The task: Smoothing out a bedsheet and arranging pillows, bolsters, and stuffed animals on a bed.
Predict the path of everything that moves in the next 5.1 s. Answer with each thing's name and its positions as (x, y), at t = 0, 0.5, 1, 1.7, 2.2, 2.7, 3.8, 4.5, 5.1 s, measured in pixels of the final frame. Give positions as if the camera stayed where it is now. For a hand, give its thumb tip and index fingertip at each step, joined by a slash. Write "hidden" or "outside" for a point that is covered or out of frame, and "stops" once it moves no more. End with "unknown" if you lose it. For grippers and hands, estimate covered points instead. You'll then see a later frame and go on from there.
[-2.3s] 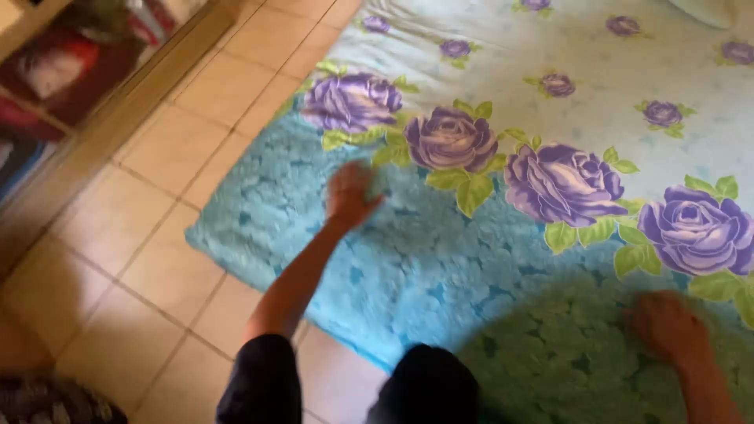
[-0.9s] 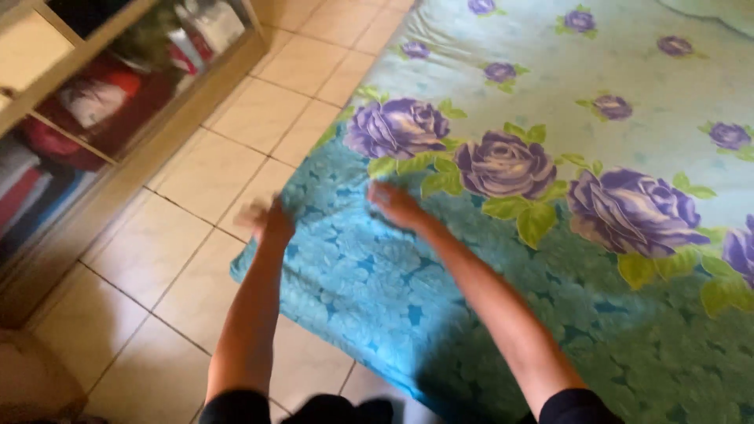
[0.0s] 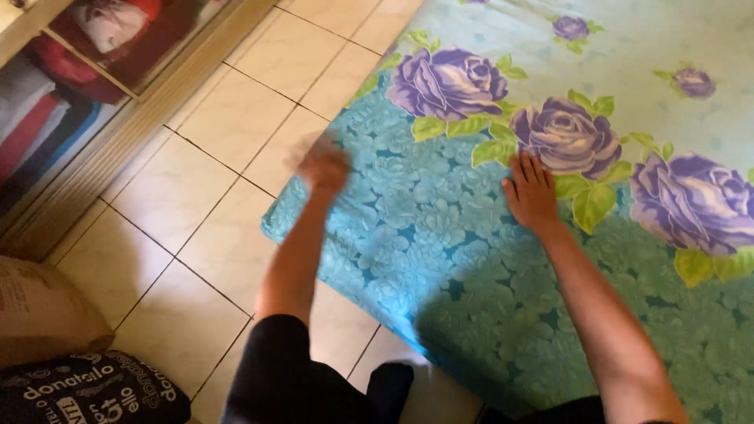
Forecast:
blue bedsheet with purple roses: (560, 171) (564, 162) (562, 165) (595, 180) (595, 182) (610, 190) (558, 172) (490, 152) (472, 125)
left hand: (340, 156)/(328, 138) (481, 195)/(474, 153) (340, 154)/(321, 150) (461, 185)/(454, 154) (373, 154)/(347, 134) (379, 146)/(364, 140) (341, 180)/(306, 152) (308, 207)/(290, 190) (302, 195)/(284, 188)
right hand: (503, 181)/(512, 156) (499, 176)/(509, 154) (496, 176)/(505, 153) (499, 179)/(507, 156) (497, 178)/(503, 156) (494, 189)/(505, 163) (434, 194)/(435, 166) (284, 195)/(290, 183) (271, 189)/(290, 181)

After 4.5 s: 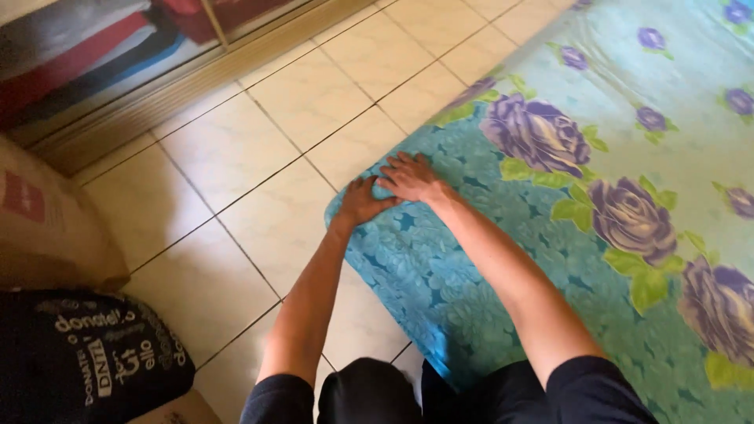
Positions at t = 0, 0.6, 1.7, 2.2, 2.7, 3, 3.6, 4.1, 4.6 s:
blue bedsheet with purple roses: (595, 200) (584, 172) (592, 180) (583, 178) (578, 182) (588, 187) (594, 199) (609, 210) (610, 171)
left hand: (402, 198)/(379, 177) (413, 186)/(379, 173) (404, 186)/(393, 174) (407, 187)/(390, 177) (378, 140)/(372, 137) (415, 152)/(405, 136) (388, 186)/(380, 179) (416, 181)/(415, 158) (469, 147)/(476, 126)
right hand: (378, 181)/(380, 171) (366, 170)/(376, 168) (401, 148)/(419, 166) (401, 150)/(417, 162) (335, 224)/(344, 215) (419, 156)/(421, 144) (380, 191)/(383, 172) (429, 160)/(434, 145) (526, 126)/(540, 107)

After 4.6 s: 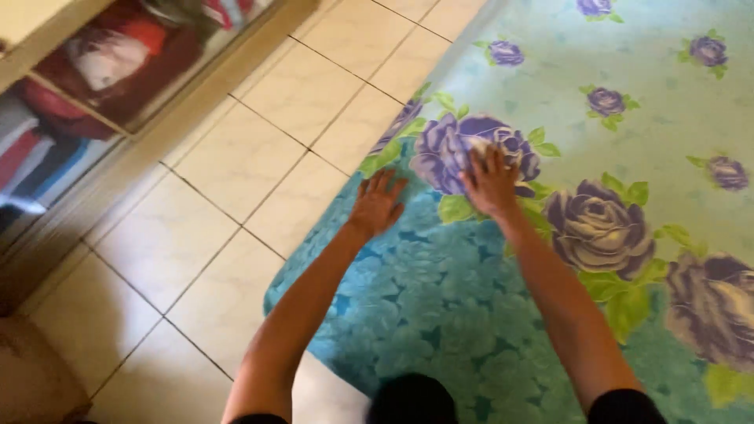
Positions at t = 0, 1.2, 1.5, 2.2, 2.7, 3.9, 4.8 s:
blue bedsheet with purple roses: (560, 212) (686, 272) (686, 272) (686, 272) (686, 272) (686, 272) outside
left hand: (402, 207)/(405, 182) (464, 119)/(484, 106) outside outside outside outside outside
right hand: (460, 170)/(471, 147) (498, 140)/(521, 128) outside outside outside outside outside

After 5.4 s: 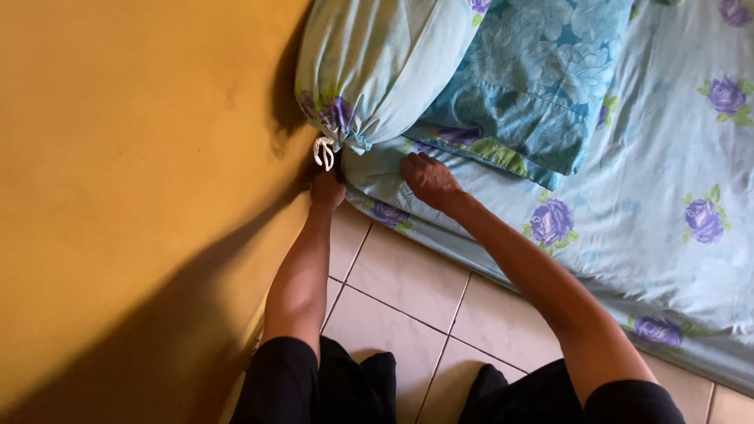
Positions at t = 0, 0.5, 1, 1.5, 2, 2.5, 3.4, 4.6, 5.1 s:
blue bedsheet with purple roses: (648, 194) (655, 201) (662, 203) (692, 218) (665, 208) (594, 235) (620, 230) (653, 236) (659, 244)
left hand: (339, 186)/(338, 176) (371, 197)/(344, 162) (364, 195)/(350, 178) (356, 201)/(352, 195) (349, 206)/(341, 200) (351, 209)/(348, 207) (342, 199)/(335, 192) (361, 181)/(375, 172) (365, 185)/(366, 187)
right hand: (405, 169)/(407, 171) (413, 217)/(413, 173) (433, 206)/(410, 166) (425, 203)/(415, 169) (405, 192)/(406, 188) (392, 225)/(390, 230) (381, 237)/(381, 241) (448, 205)/(447, 214) (446, 216)/(450, 217)

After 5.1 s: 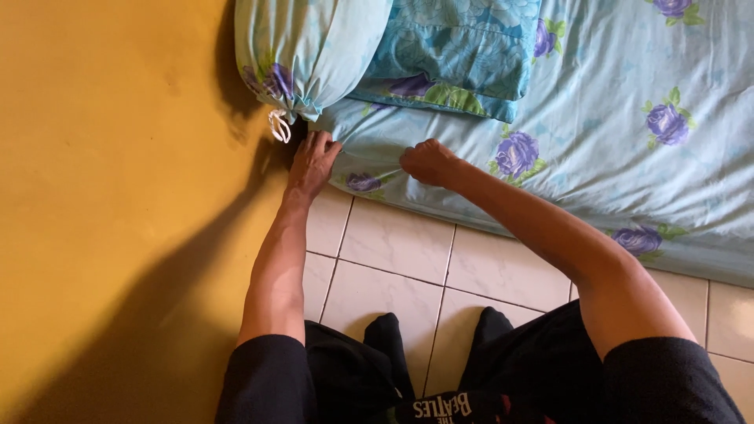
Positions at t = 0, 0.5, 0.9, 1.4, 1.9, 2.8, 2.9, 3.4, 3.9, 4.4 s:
blue bedsheet with purple roses: (613, 147) (642, 135) (681, 140) outside outside outside outside outside outside outside
left hand: (332, 153)/(333, 154) (402, 132)/(400, 116) (419, 115)/(414, 115) (537, 144)/(549, 124) (572, 122)/(590, 103) (581, 94)/(579, 59) (586, 92)/(579, 59) (581, 87)/(572, 70) outside outside
right hand: (417, 168)/(420, 168) (429, 151)/(431, 128) (525, 158)/(540, 131) (556, 132)/(574, 104) (649, 166)/(657, 145) (701, 85)/(734, 49) outside outside outside outside

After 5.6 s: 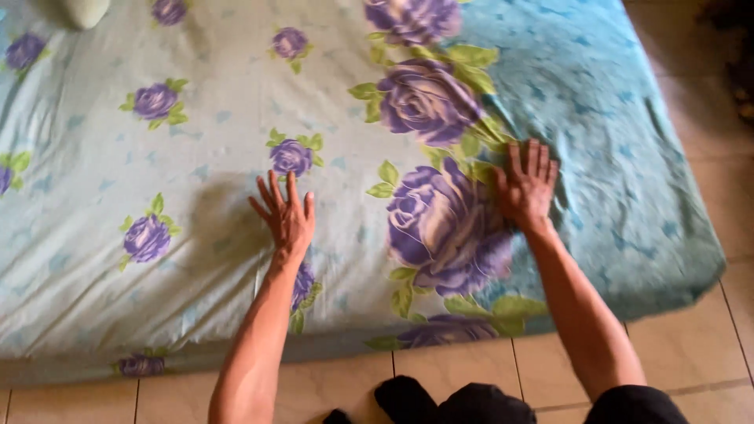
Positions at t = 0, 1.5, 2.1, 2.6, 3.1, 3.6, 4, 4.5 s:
blue bedsheet with purple roses: (342, 159) (394, 141) (424, 142) (374, 167) (361, 171) (341, 174) (315, 185) (302, 174)
left hand: (309, 196)/(291, 176) (446, 174)/(441, 158) (551, 200)/(547, 169) (602, 345)/(631, 308) (415, 232)/(416, 194) (270, 299)/(241, 276) (152, 344)/(126, 341) (255, 262)/(222, 245)
right hand: (492, 170)/(512, 141) (701, 195)/(716, 186) (658, 197)/(681, 168) (646, 200)/(666, 177) (443, 195)/(444, 166) (500, 200)/(510, 165) (500, 201)/(512, 171) (343, 216)/(337, 196)

